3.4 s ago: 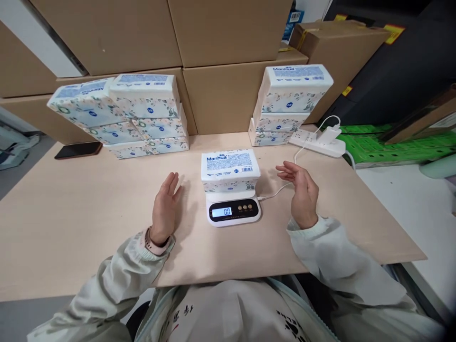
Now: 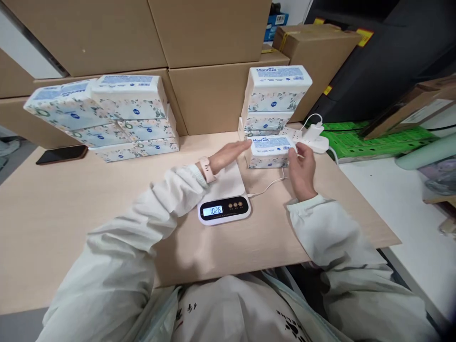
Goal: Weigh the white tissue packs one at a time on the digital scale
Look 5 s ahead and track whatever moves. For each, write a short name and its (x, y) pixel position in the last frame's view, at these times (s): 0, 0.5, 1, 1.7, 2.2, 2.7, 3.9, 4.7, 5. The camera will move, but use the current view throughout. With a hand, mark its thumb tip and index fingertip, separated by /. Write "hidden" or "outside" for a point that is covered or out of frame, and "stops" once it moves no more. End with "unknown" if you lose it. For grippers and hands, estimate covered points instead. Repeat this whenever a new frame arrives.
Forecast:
white floral tissue pack: (130, 97) (130, 97) (150, 110) (216, 167) stops
right hand: (291, 149)/(295, 144) (190, 80)/(181, 105) (183, 93)/(168, 86) (288, 179)/(282, 157) (287, 196)/(288, 164) (292, 195)/(289, 160) (291, 190)/(286, 162) stops

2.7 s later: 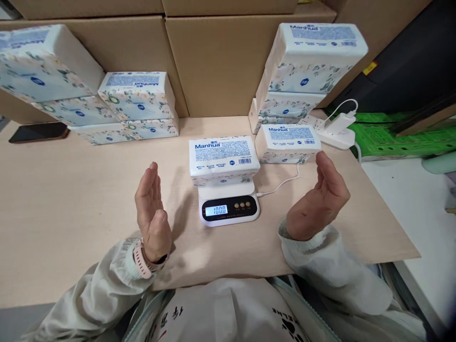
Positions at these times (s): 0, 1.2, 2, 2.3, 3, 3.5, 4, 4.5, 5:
white floral tissue pack: (223, 160) (223, 160) (223, 160) (223, 160) (223, 160) (223, 160) (223, 160) (329, 117) (319, 125)
left hand: (168, 208)/(152, 172) (149, 198)/(156, 170) (150, 198)/(157, 170) (149, 198)/(156, 171) (146, 200)/(154, 170) (141, 202)/(151, 169) (161, 173)/(192, 163) (316, 109)/(322, 108) (112, 116)/(107, 108)
right hand: (326, 209)/(327, 162) (325, 203)/(322, 165) (325, 204)/(332, 168) (325, 203)/(328, 167) (307, 193)/(298, 164) (301, 189)/(280, 169) (257, 167)/(244, 153) (356, 120)/(349, 114) (314, 90)/(294, 82)

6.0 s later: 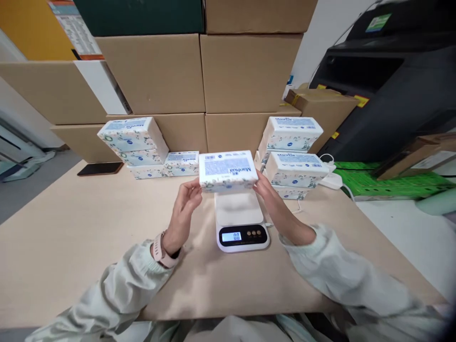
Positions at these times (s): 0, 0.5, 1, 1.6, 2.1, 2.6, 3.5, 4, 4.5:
white floral tissue pack: (227, 170) (243, 191) (243, 191) (243, 191) (243, 191) (243, 191) (281, 163) (314, 146) (312, 146)
left hand: (205, 195)/(204, 185) (202, 210)/(202, 202) (193, 212)/(194, 204) (192, 212)/(195, 205) (193, 212)/(195, 205) (194, 213)/(200, 201) (230, 180)/(235, 168) (283, 143)/(290, 143) (193, 170)/(189, 149)
right hand: (254, 177)/(246, 162) (289, 207)/(279, 194) (308, 212)/(288, 200) (307, 213)/(286, 203) (306, 212)/(284, 203) (289, 211)/(277, 193) (308, 201)/(306, 169) (344, 157)/(338, 142) (348, 186)/(346, 159)

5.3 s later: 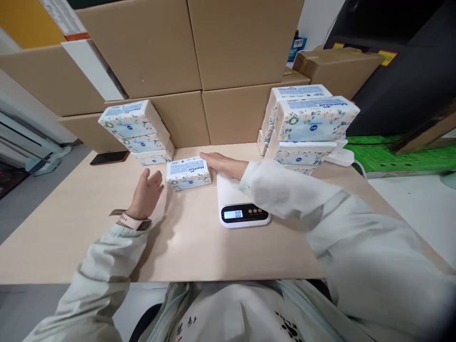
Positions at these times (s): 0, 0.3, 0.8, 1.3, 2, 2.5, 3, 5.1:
white floral tissue pack: (196, 153) (201, 158) (242, 176) stops
left hand: (150, 166)/(168, 166) (159, 159)/(190, 155) unknown

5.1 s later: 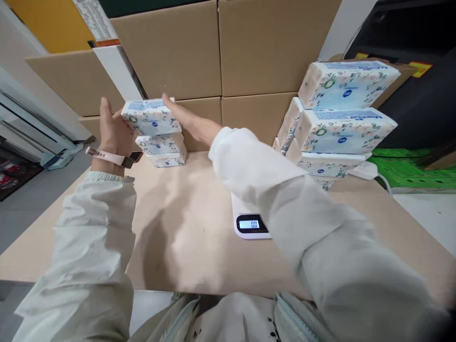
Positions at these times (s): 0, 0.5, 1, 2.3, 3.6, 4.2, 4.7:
white floral tissue pack: (151, 116) (259, 173) (259, 183) (259, 183) (259, 183) (311, 138) (398, 86)

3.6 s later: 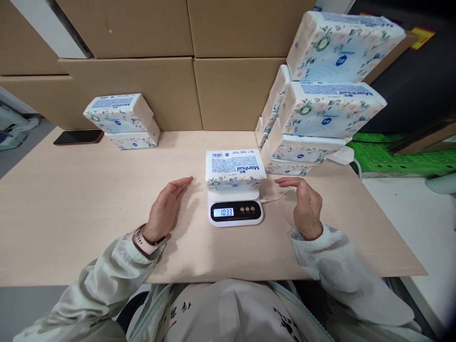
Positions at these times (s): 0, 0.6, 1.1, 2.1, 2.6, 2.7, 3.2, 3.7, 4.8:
white floral tissue pack: (235, 169) (286, 116) (397, 49) (376, 65) stops
white floral tissue pack: (118, 113) (118, 113) (118, 113) (118, 113) (118, 113) (119, 111) (125, 102) (233, 165) (232, 167)
left hand: (172, 182)/(190, 180) (207, 165)/(234, 139) (327, 52)/(353, 64) (251, 57)/(258, 46) unknown
right hand: (302, 183)/(279, 185) (309, 182)/(330, 138) (425, 74)/(441, 38) outside (257, 112)/(232, 112) (175, 102)/(170, 112) (138, 80)/(141, 101) (285, 179)/(258, 167) (321, 181)/(291, 180)

